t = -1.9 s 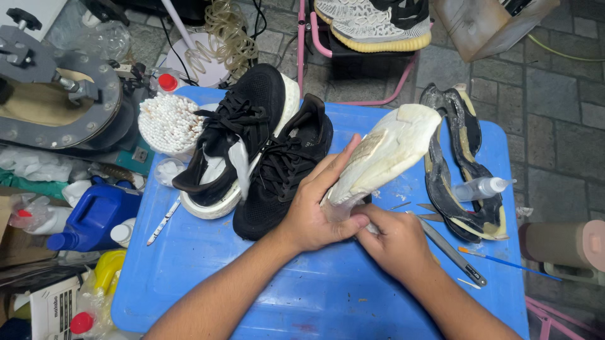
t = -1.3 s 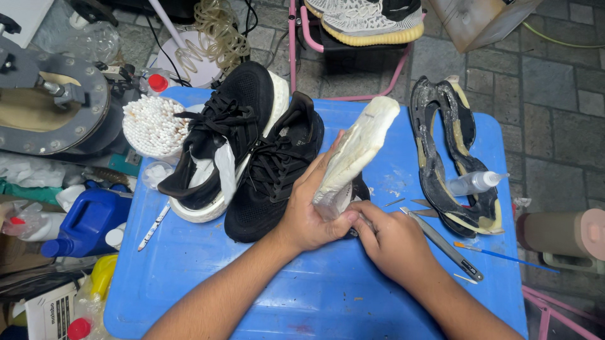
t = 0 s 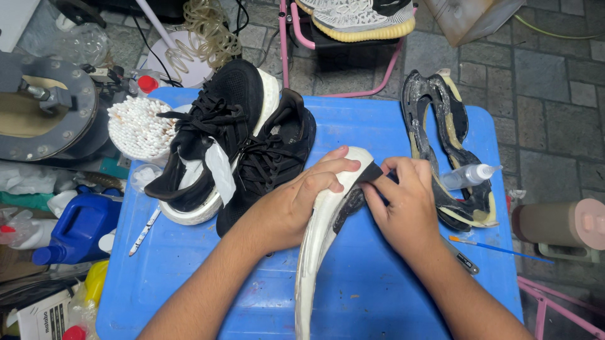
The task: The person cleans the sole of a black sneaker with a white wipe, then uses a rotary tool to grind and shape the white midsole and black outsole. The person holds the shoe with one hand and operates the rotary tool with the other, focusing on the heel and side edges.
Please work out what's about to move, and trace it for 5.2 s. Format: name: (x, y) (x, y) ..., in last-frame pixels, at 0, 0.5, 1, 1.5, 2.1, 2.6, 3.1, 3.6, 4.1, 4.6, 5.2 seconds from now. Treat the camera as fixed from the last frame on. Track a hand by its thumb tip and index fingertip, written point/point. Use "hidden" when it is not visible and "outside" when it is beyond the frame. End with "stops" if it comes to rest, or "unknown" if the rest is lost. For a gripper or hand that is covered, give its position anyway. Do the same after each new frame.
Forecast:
crumpled white wipe: hidden (376, 196) (372, 200) (350, 201) (341, 227) (357, 212) (347, 226) (355, 228) (356, 216) (347, 226) (395, 201)
left hand: (342, 220)/(337, 183) (341, 220)/(338, 189) (343, 218)/(338, 189) (342, 215)/(333, 185) (341, 218)/(329, 180) (341, 217)/(331, 184) (339, 216)/(329, 181) (340, 214)/(330, 180) (340, 212)/(331, 181) (347, 214)/(333, 184) (343, 219)/(321, 169)
right hand: (365, 187)/(368, 178) (364, 192)/(368, 181) (359, 198)/(362, 191) (358, 208)/(357, 199) (344, 227)/(341, 221) (348, 212)/(349, 204) (340, 227)/(341, 219) (345, 226)/(347, 219) (345, 217)/(346, 209) (339, 236)/(340, 222) (389, 202)/(396, 193)

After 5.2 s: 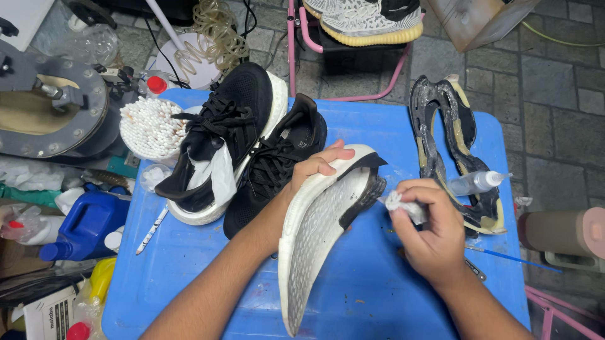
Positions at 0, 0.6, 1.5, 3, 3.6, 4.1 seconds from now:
white foam midsole with black heel trim: (317, 229) (336, 227) (303, 190) (310, 216) (318, 256) (358, 258)
crumpled white wipe: (404, 206) (393, 219) hidden hidden hidden (401, 333)
left hand: (351, 222)/(330, 172) (350, 225)/(323, 212) (326, 236)/(322, 150) (295, 200)/(287, 188) (318, 246)/(307, 225) (372, 243)/(367, 242)
right hand: (397, 207)/(404, 197) (387, 226)/(383, 208) (412, 237)/(399, 178) (350, 281)/(404, 218) (341, 332)/(385, 267) outside/(391, 281)

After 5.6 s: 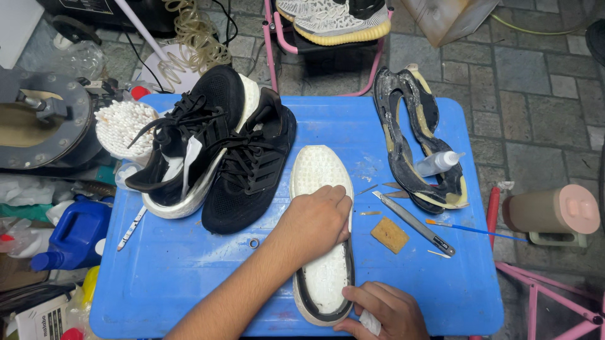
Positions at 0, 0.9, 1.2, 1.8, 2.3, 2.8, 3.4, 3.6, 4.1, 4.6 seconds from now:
white foam midsole with black heel trim: (322, 234) (330, 230) (326, 230) (326, 232) (309, 222) (292, 225) (293, 226) (294, 226) (291, 220) (292, 218)
crumpled white wipe: (370, 322) (400, 220) (320, 246) stops
silver utility knife: (414, 223) (414, 223) (402, 205) (420, 214) (351, 199) (318, 216) (322, 221) (323, 221) (326, 217) (325, 213)
left hand: (346, 227)/(338, 212) (312, 194)/(315, 180) (343, 230)/(340, 214) (315, 207)/(285, 156) (309, 193)/(311, 163) (287, 169)/(319, 184) (290, 170)/(319, 177) (290, 170)/(318, 176) (276, 163)/(313, 172) (271, 161)/(312, 175)
right hand: (337, 331)/(346, 288) (378, 234)/(395, 215) (400, 206)/(401, 196) (410, 213)/(412, 194) (348, 210)/(341, 195) (333, 231)/(327, 218) (327, 230)/(314, 215) (325, 231)/(312, 216) (323, 224)/(310, 212) (324, 217)/(314, 206)

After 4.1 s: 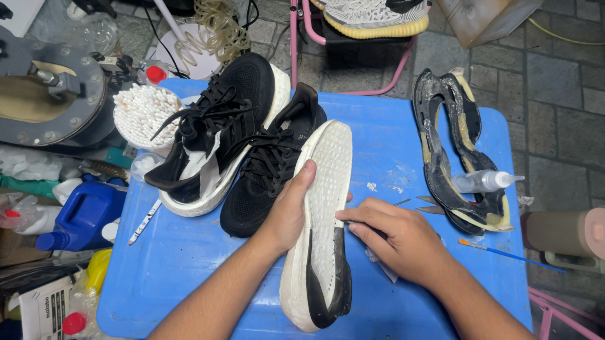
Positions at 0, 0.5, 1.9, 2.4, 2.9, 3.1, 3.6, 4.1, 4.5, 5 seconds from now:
left hand: (307, 163)/(342, 173) (302, 160)/(342, 177) (314, 166)/(342, 175) (301, 164)/(342, 179) (292, 163)/(335, 172) (291, 164)/(336, 173) (290, 163)/(337, 173) (303, 165)/(340, 175) (309, 166)/(341, 173) (292, 165)/(337, 173)
right hand: (353, 230)/(340, 217) (355, 223)/(343, 210) (357, 231)/(345, 217) (355, 226)/(343, 209) (354, 222)/(341, 204) (352, 220)/(340, 202) (354, 216)/(343, 199) (357, 227)/(348, 209) (359, 226)/(350, 208) (354, 217)/(343, 200)

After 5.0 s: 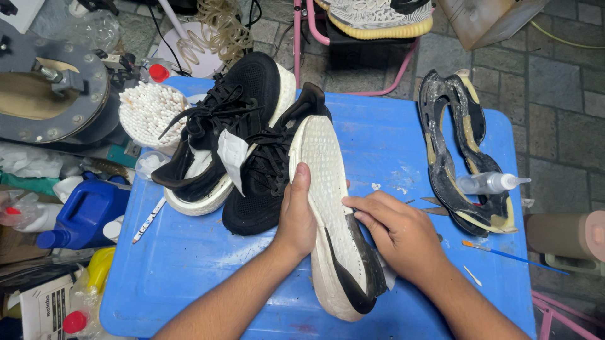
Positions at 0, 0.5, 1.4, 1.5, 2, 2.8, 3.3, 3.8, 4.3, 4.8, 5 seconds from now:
white foam midsole with black heel trim: (331, 217) (331, 216) (337, 220) (336, 218) (335, 197) (376, 159) (380, 159) (379, 157) (383, 157) (381, 157) (373, 156)
silver utility knife: (371, 218) (370, 216) (389, 225) (393, 219) (403, 224) (426, 223) (418, 230) (420, 225) (413, 234) (417, 233) (425, 226)
left hand: (296, 165)/(340, 173) (295, 165)/(340, 173) (308, 169)/(350, 174) (305, 166)/(345, 165) (278, 160)/(302, 135) (351, 221)/(350, 205) (345, 220)/(344, 212) (347, 210)/(345, 200) (348, 216)/(344, 214) (357, 212)/(348, 206) (331, 188)/(323, 176)
right hand: (357, 217)/(346, 200) (356, 213)/(347, 197) (374, 229)/(368, 208) (381, 226)/(378, 203) (371, 243)/(382, 192) (386, 215)/(421, 179) (379, 221)/(419, 184) (382, 218)/(420, 180) (374, 223)/(419, 187) (377, 222)/(418, 186) (396, 214)/(421, 175)

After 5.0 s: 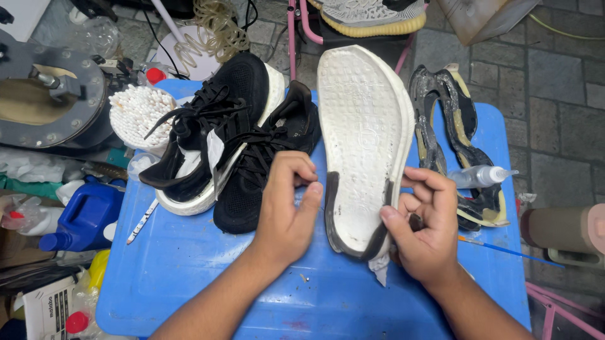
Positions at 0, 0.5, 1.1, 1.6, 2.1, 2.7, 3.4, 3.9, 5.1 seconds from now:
white foam midsole with black heel trim: (363, 153) (333, 175) (330, 188) (327, 192) (326, 194) (326, 196) (311, 177) (320, 166) (261, 165)
silver utility knife: (415, 222) (414, 229) (393, 222) (361, 210) (355, 213) (355, 217) (367, 222) (378, 192) (344, 183)
left hand: (318, 185)/(311, 173) (297, 182)/(325, 156) (325, 181)/(338, 155) (328, 180)/(338, 158) (330, 180)/(337, 153) (331, 182)/(338, 155) (324, 197)/(307, 128) (318, 191)/(320, 150) (258, 170)/(239, 151)
right hand: (386, 210)/(411, 171) (383, 218)/(383, 194) (387, 230)/(387, 215) (361, 219)/(358, 205) (354, 222)/(350, 208) (355, 226)/(352, 216) (362, 227)/(355, 210) (367, 203)/(366, 184) outside

